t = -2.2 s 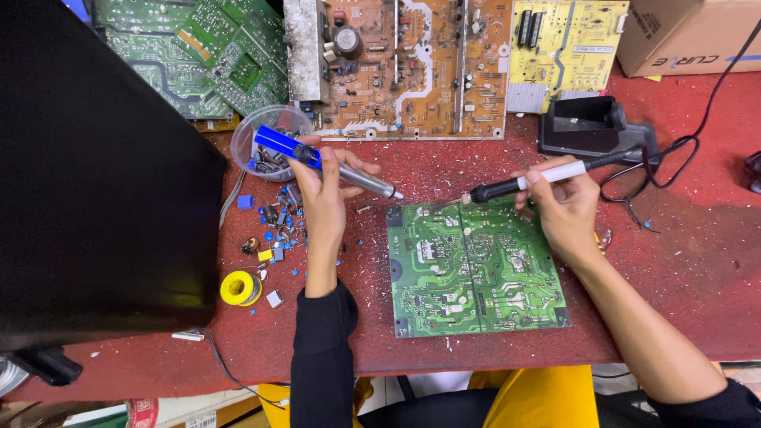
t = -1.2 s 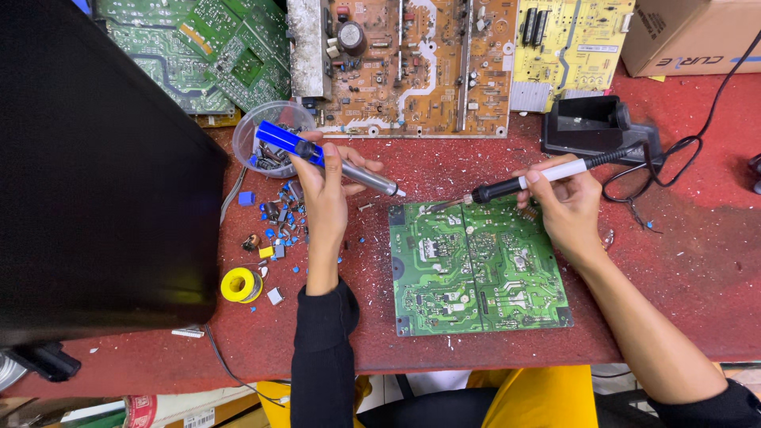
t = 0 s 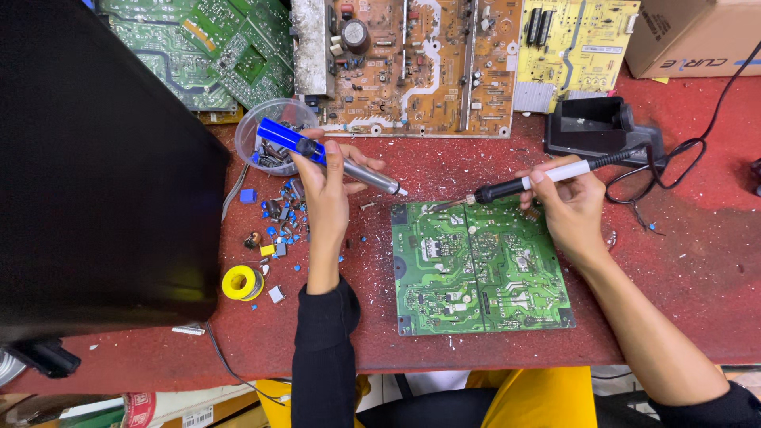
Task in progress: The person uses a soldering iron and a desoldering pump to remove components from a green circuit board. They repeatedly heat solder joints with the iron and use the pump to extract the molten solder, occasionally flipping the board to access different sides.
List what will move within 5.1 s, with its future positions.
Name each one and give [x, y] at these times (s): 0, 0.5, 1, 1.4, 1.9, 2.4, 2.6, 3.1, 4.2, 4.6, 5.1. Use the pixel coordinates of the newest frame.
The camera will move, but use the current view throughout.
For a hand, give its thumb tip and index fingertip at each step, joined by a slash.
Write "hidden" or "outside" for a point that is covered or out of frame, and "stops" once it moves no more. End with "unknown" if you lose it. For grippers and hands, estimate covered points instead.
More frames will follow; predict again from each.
black and white soldering iron: [527, 182] [528, 182] [528, 181] [528, 179] [527, 177] [527, 177] [527, 179] [529, 178] [585, 155] stops
blue and silver desoldering pump: [332, 158] [332, 159] [332, 158] [332, 159] [331, 159] [328, 160] [326, 159] [326, 159] [375, 219] [376, 216] [374, 206]
left hand: [329, 144]/[326, 134] [327, 145]/[324, 133] [328, 144]/[325, 134] [327, 145]/[324, 133] [327, 144]/[324, 133] [324, 145]/[321, 133] [324, 144]/[319, 133] [323, 144]/[318, 133] [403, 213]/[395, 201] [401, 211]/[393, 198] [398, 200]/[383, 188]
right hand: [532, 174]/[535, 170] [534, 171]/[537, 169] [533, 172]/[536, 167] [530, 170]/[533, 167] [525, 169]/[528, 169] [527, 169]/[531, 161] [528, 173]/[531, 165] [531, 173]/[530, 167] [592, 145]/[595, 143] stops

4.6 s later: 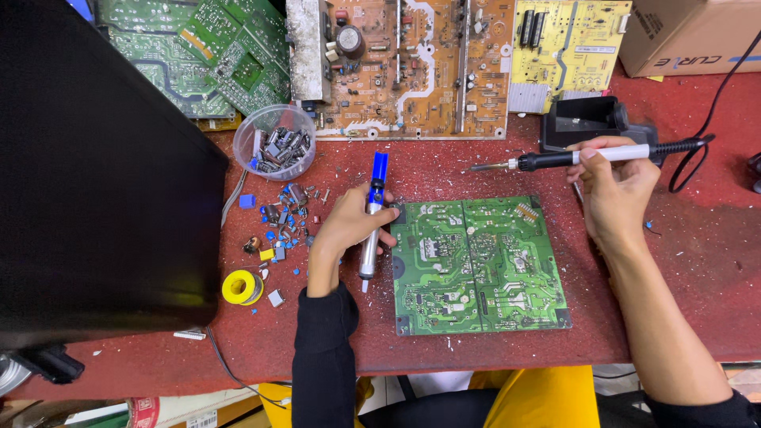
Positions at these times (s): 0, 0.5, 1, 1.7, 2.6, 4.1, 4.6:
black and white soldering iron: [578, 157] [579, 157] [576, 159] [567, 181] [576, 185] [611, 263] [613, 267]
blue and silver desoldering pump: [373, 219] [372, 209] [339, 184] [341, 182] [338, 183] [329, 174] [309, 178]
green circuit board with dark corners: [476, 264] [469, 258] [445, 217] stops
left hand: [398, 213]/[391, 201] [395, 202]/[380, 190] [362, 177]/[342, 172] [363, 171]/[343, 173] [359, 175]/[339, 170] [334, 151]/[332, 147] [285, 159]/[302, 145]
right hand: [584, 146]/[588, 146] [586, 146]/[589, 146] [582, 148]/[586, 149] [572, 163]/[570, 171] [576, 164]/[577, 179] [628, 255]/[625, 254] [635, 259]/[627, 262]

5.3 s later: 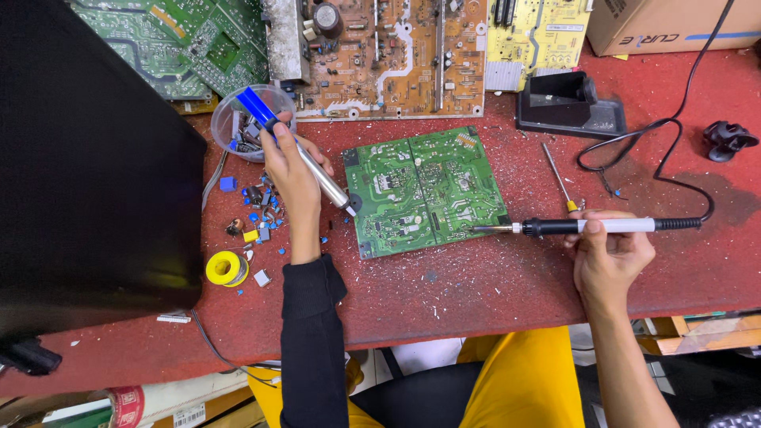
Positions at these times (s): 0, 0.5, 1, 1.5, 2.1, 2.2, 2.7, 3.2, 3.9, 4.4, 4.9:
black and white soldering iron: [583, 226] [581, 225] [579, 222] [578, 230] [581, 230] [582, 234] [585, 242] [588, 232] [580, 229] stops
right hand: [595, 219]/[594, 218] [587, 211]/[588, 216] [590, 215]/[588, 211] [585, 224]/[588, 223] [583, 224]/[592, 222] [585, 228]/[594, 227] [583, 237]/[597, 239] [597, 225]/[605, 226] [585, 221]/[594, 226] stops

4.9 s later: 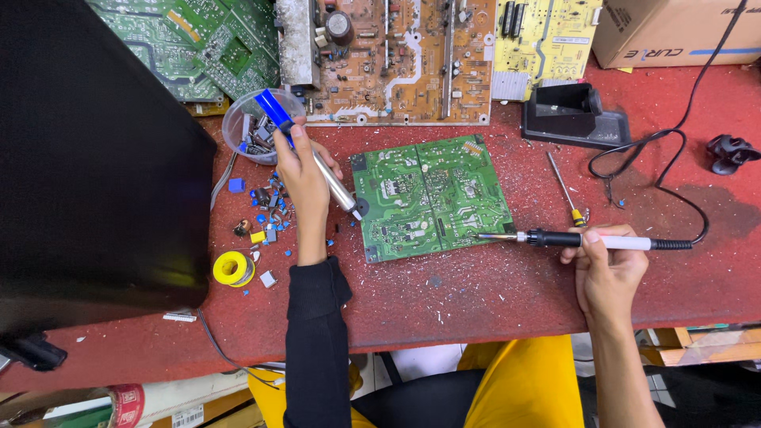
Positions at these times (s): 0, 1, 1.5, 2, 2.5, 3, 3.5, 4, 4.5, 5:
black and white soldering iron: [584, 240] [587, 249] [625, 249] [601, 247] [598, 245] [599, 246] [597, 244] [596, 244] [598, 248] [598, 251]
blue and silver desoldering pump: [309, 153] [309, 154] [309, 153] [310, 153] [311, 154] [311, 153] [310, 154] [321, 171] [330, 180] [334, 183]
left hand: [296, 129]/[307, 123] [296, 130]/[308, 123] [296, 130]/[308, 123] [296, 130]/[308, 124] [297, 130]/[309, 125] [298, 130]/[310, 123] [297, 130]/[308, 123] [329, 138]/[322, 147] [342, 149]/[327, 157] [355, 165]/[328, 160]
right hand: [590, 232]/[600, 235] [592, 240]/[600, 249] [636, 239]/[640, 253] [607, 237]/[613, 244] [606, 234]/[612, 242] [607, 234]/[614, 244] [602, 234]/[611, 243] [601, 234]/[612, 243] [604, 236]/[611, 247] [603, 238]/[612, 250]

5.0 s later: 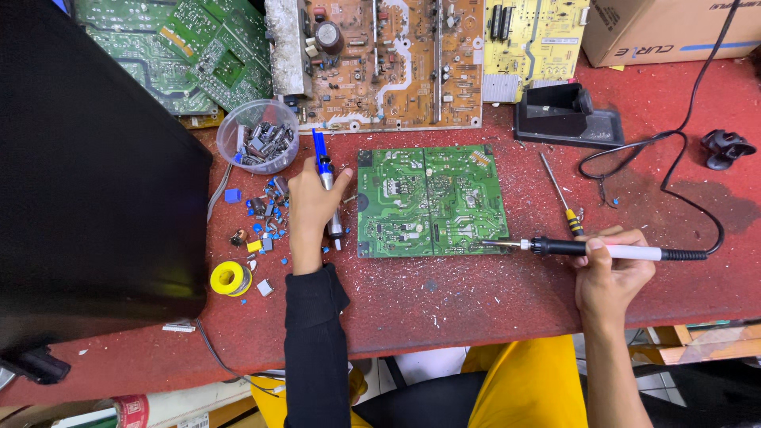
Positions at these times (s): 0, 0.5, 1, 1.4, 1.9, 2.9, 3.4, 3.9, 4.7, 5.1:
black and white soldering iron: [591, 250] [592, 252] [596, 251] [594, 250] [593, 262] [565, 139] [603, 135] [616, 132] [616, 134] [610, 135]
blue and silver desoldering pump: [328, 189] [327, 189] [328, 189] [328, 188] [329, 188] [327, 165] [422, 174] [442, 187] [447, 193] [431, 184]
left hand: [348, 171]/[322, 166] [344, 167]/[324, 173] [344, 167]/[324, 174] [344, 167]/[325, 174] [330, 156]/[333, 171] [275, 135]/[321, 146] [426, 172]/[436, 158] [455, 196]/[457, 181] [462, 203]/[464, 185] [447, 197]/[455, 180]
right hand: [596, 236]/[605, 248] [596, 241]/[607, 251] [605, 238]/[609, 251] [603, 235]/[605, 251] [599, 250]/[607, 259] [571, 122]/[579, 132] [617, 115]/[621, 129] [633, 110]/[636, 125] [632, 110]/[634, 125] [625, 113]/[628, 126]

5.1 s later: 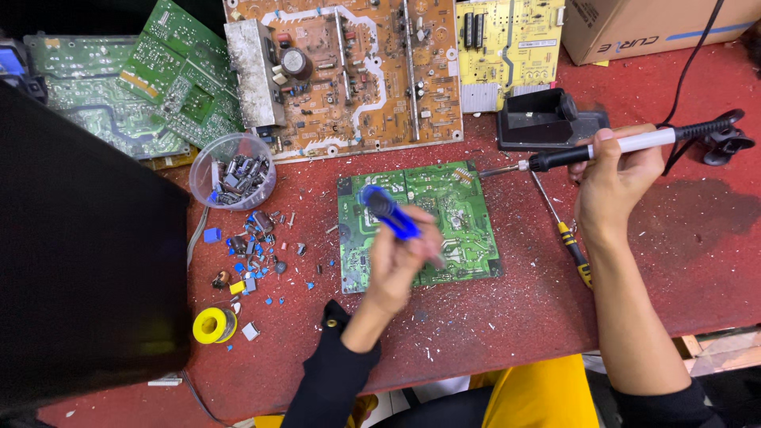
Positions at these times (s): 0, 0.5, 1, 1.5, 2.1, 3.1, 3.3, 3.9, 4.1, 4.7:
black and white soldering iron: [594, 151] [597, 149] [583, 151] [577, 147] [573, 162] stops
blue and silver desoldering pump: [404, 227] [290, 227] [287, 208] [313, 201] [319, 201] stops
left hand: [420, 242]/[430, 220] [239, 229]/[288, 214] [285, 204]/[271, 188] [335, 194]/[313, 196] [339, 194]/[321, 202] stops
right hand: [608, 128]/[612, 140] [607, 130]/[614, 143] [593, 129]/[599, 141] [582, 133]/[576, 142] [582, 140]/[579, 153] stops

